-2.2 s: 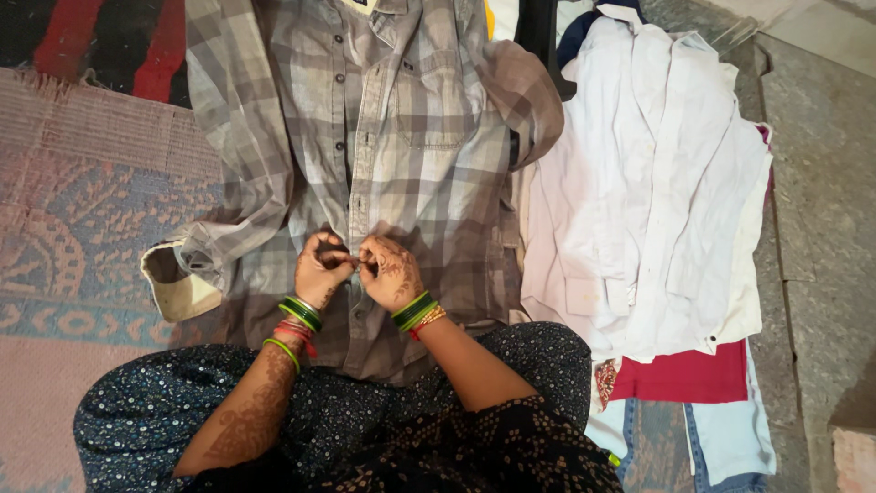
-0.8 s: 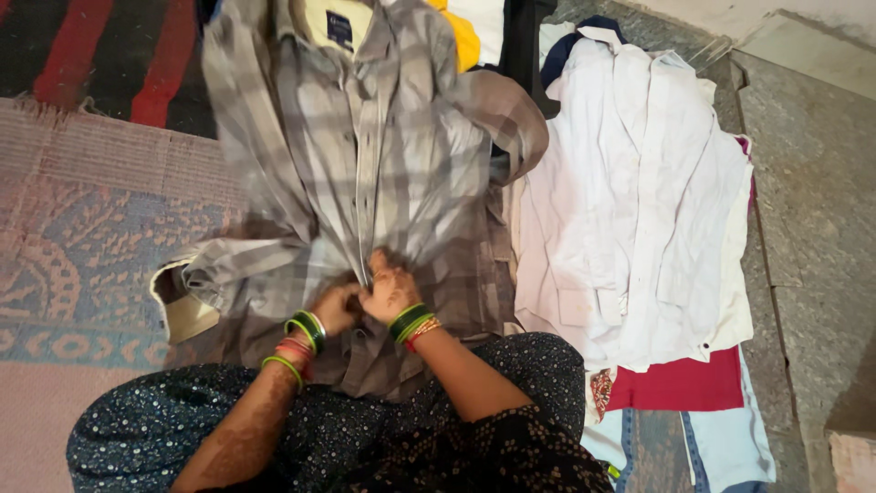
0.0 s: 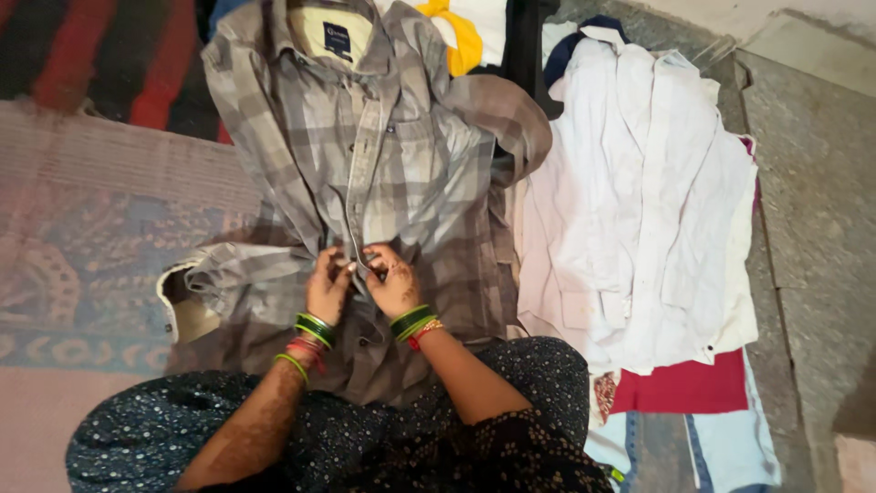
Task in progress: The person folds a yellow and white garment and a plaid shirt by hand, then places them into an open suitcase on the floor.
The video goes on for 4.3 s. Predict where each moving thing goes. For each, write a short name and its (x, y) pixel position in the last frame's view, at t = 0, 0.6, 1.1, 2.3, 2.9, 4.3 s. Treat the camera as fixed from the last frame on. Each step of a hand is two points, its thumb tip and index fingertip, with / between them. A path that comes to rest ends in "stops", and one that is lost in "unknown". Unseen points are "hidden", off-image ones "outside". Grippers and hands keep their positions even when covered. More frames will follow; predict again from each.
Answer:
left hand: (351, 269)/(340, 249) (343, 276)/(335, 241) (353, 279)/(353, 273) (345, 271)/(337, 265) (345, 270)/(334, 267) (345, 277)/(343, 259)

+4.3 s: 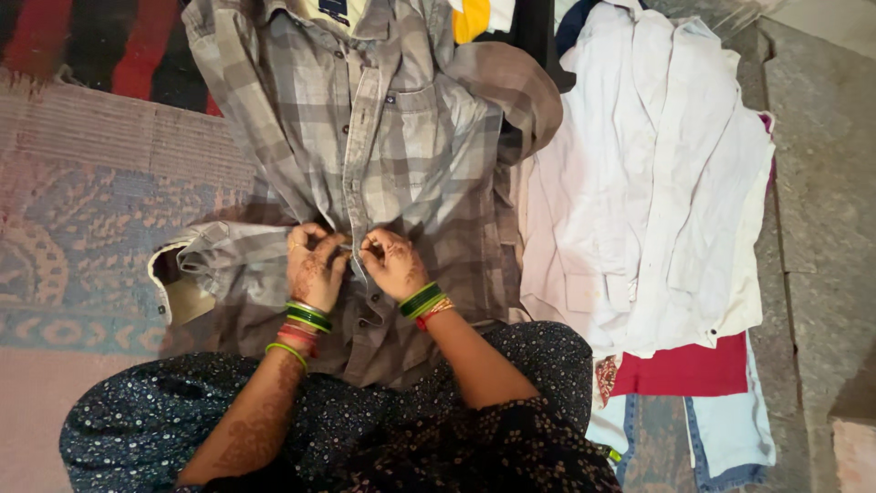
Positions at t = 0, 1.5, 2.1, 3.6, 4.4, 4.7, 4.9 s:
left hand: (344, 258)/(342, 239) (347, 250)/(340, 243) (349, 252)/(344, 248) (345, 257)/(331, 232) (293, 232)/(268, 213) (313, 244)/(299, 221) (315, 254)/(291, 223)
right hand: (361, 252)/(367, 246) (358, 253)/(366, 242) (358, 252)/(366, 246) (359, 252)/(360, 249) (466, 202)/(500, 186) (447, 204)/(482, 191) (449, 199)/(478, 194)

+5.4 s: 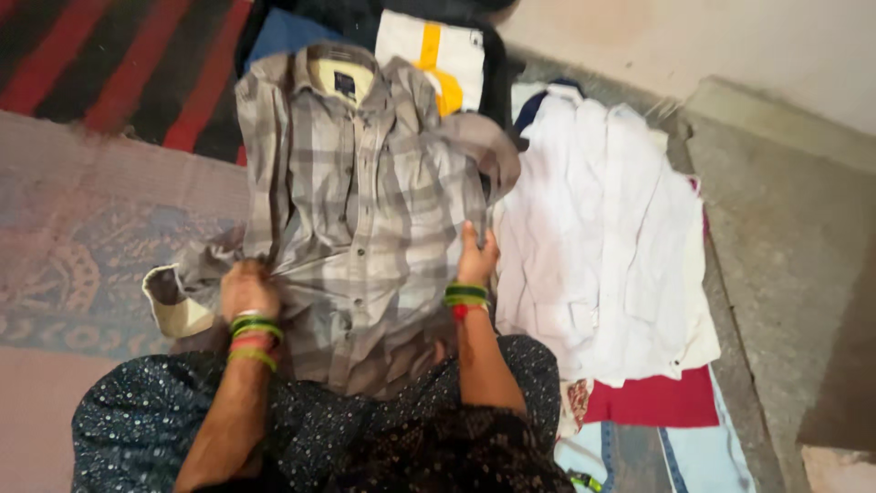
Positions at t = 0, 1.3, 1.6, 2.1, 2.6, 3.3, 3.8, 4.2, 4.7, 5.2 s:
grey plaid button-up shirt: (363, 236) (363, 259) stops
left hand: (263, 277)/(262, 270) (358, 343)/(369, 335) (360, 362)/(359, 350) (362, 339)/(363, 334) (345, 279)/(350, 268) (352, 280)/(355, 274) (355, 281)/(360, 275) (357, 280)/(361, 273) (358, 283)/(356, 278) (357, 282)/(354, 267)
right hand: (464, 225)/(472, 228) (365, 290)/(359, 273) (362, 283)/(365, 264) (372, 271)/(377, 261) (373, 278)/(377, 272) (373, 276)/(378, 270) (368, 273)/(372, 267) (367, 275)/(371, 271) stops

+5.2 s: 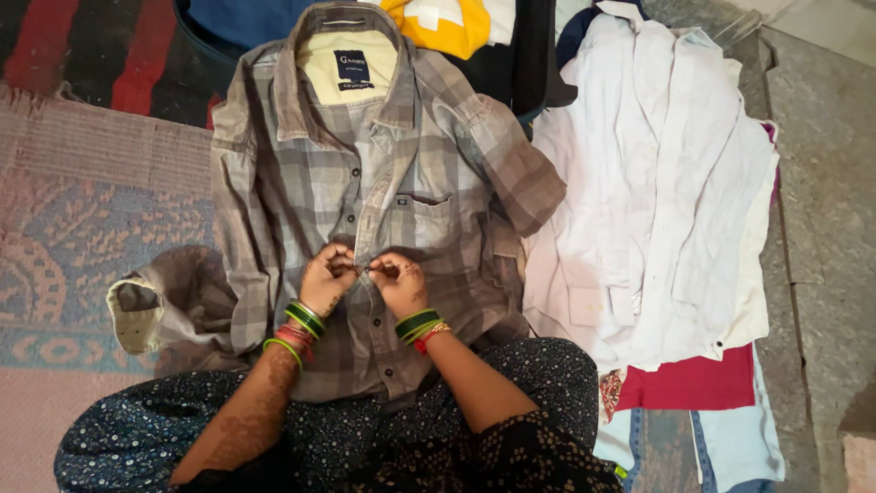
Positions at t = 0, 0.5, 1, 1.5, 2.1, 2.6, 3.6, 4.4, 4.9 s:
grey plaid button-up shirt: (363, 253) (365, 250) (366, 250) (370, 256) (377, 271) (374, 273) (392, 272) (402, 273) (400, 275)
left hand: (356, 272)/(351, 256) (357, 272)/(352, 255) (359, 276)/(357, 252) (372, 287)/(374, 260) (369, 289)/(375, 272) (349, 275)/(344, 270) (374, 279)/(375, 264) (397, 267)/(397, 258) (391, 264)/(385, 252)
right hand: (372, 274)/(374, 267) (373, 271)/(375, 262) (373, 271)/(374, 261) (369, 265)/(375, 237) (387, 275)/(399, 250) (399, 284)/(401, 265) (406, 268)/(408, 257) stops

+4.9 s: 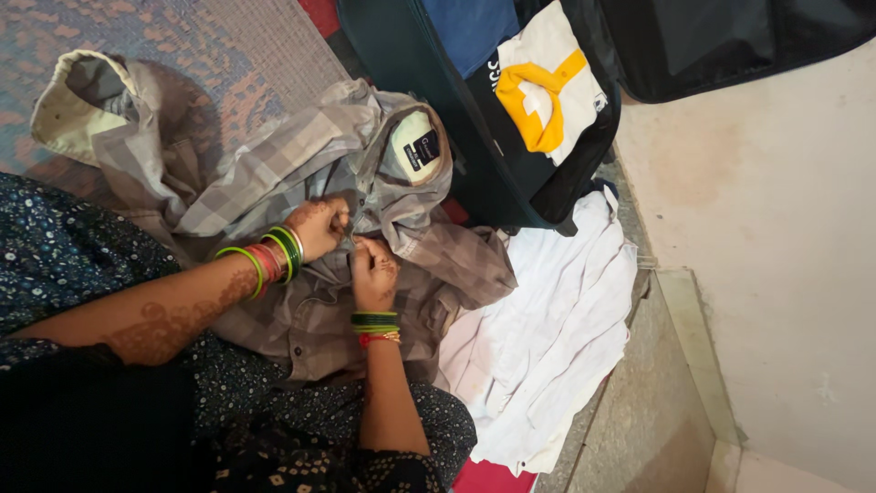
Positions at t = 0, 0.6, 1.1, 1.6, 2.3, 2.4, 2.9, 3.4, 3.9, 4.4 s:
grey plaid button-up shirt: (344, 246) (343, 243) (341, 242) (341, 242) (344, 243) (344, 244) (346, 243) (346, 243) (351, 238) (336, 224)
left hand: (341, 230)/(343, 217) (347, 244)/(347, 220) (345, 238)/(343, 218) (342, 239)/(341, 225) (341, 242)/(335, 228) (341, 242)/(335, 228) (344, 247)/(345, 233) (348, 248)/(355, 231) (312, 140)/(304, 127) (285, 235)/(311, 158)
right hand: (361, 244)/(359, 238) (350, 245)/(357, 245) (349, 247)/(356, 244) (353, 248)/(358, 243) (351, 254)/(362, 248) (350, 255)/(361, 248) (361, 252)/(367, 244) (365, 248)/(370, 242) (446, 240)/(442, 241) (394, 241)/(420, 222)

